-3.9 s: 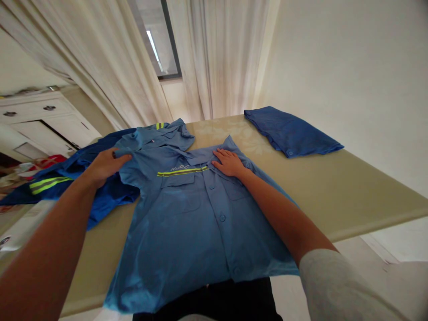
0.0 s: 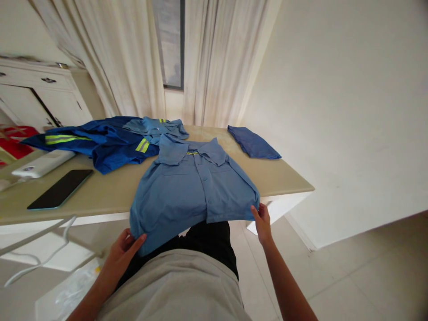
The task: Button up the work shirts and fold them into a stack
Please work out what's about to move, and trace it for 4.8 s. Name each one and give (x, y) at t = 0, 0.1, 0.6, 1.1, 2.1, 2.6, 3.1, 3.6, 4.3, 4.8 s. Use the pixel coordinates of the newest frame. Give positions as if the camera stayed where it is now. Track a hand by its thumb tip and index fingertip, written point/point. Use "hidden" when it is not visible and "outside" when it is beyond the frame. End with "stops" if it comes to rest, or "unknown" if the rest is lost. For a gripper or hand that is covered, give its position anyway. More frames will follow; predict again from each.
light blue work shirt: (195, 189) (196, 192) (191, 198) (189, 196) (193, 179) (189, 167) (191, 184) (190, 187) (190, 193) (188, 195)
left hand: (147, 235)/(141, 235) (141, 236)/(134, 236) (132, 247)/(123, 233) (138, 259)/(124, 230) (115, 180)/(114, 162) (141, 178)/(132, 173) (130, 204)/(132, 190) (149, 160)/(147, 159) (151, 147)/(157, 160) (164, 156)/(163, 152)
right hand: (253, 207)/(255, 205) (255, 207)/(255, 204) (253, 223)/(251, 211) (243, 223)/(237, 223) (267, 153)/(256, 161) (237, 169)/(243, 166) (250, 193)/(252, 192) (234, 162)/(236, 162) (232, 163)/(235, 162) (224, 164)/(226, 153)

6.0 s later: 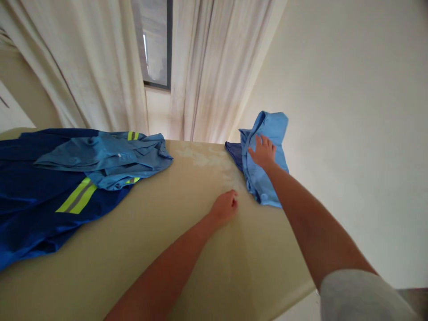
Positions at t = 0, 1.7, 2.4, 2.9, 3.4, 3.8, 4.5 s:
light blue work shirt: (266, 159) (259, 173) stops
light blue work shirt: (110, 157) (110, 157) (110, 157) (110, 157) (115, 155) (180, 214) (176, 213)
right hand: (250, 148)/(255, 138) (229, 184)/(232, 179) stops

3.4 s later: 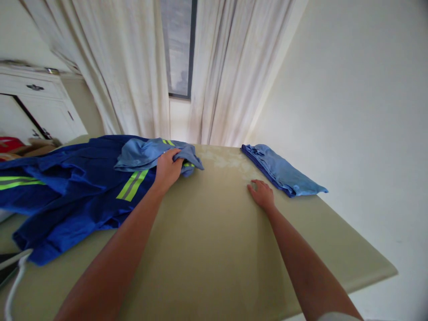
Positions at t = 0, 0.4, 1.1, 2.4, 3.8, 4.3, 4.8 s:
light blue work shirt: (157, 155) (206, 209) (202, 208) (263, 276) hidden hidden (234, 227)
left hand: (184, 156)/(186, 154) (195, 185)/(192, 175) (192, 171)/(190, 167) (196, 287)/(203, 256) outside/(99, 292) (175, 287)/(181, 284) (193, 197)/(189, 182)
right hand: (250, 185)/(252, 182) (249, 185)/(251, 181) (250, 185)/(252, 181) (385, 203)/(365, 194) unknown

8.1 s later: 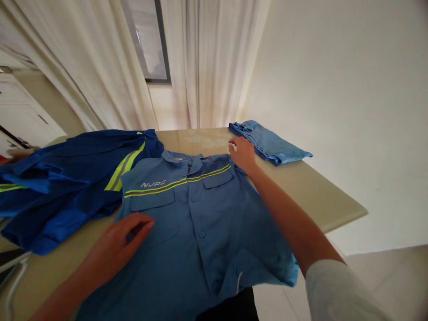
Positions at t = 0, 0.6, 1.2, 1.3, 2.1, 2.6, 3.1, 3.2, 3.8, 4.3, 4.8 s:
light blue work shirt: (191, 227) (184, 216) (188, 216) (189, 216) (191, 210) (190, 215) (192, 216) (192, 216) (191, 214) (193, 214) (193, 218)
left hand: (154, 223)/(153, 223) (164, 151)/(159, 148) (160, 162)/(149, 158) (153, 167)/(143, 165) (146, 158)/(150, 155) (152, 181)/(161, 168) (159, 173)/(156, 173) (152, 163)/(146, 167) (144, 180)/(153, 167) (132, 148)/(124, 152) (124, 135)/(122, 135)
right hand: (231, 144)/(229, 140) (209, 160)/(208, 158) (203, 157)/(206, 152) (204, 156)/(206, 150) (207, 152)/(208, 148) stops

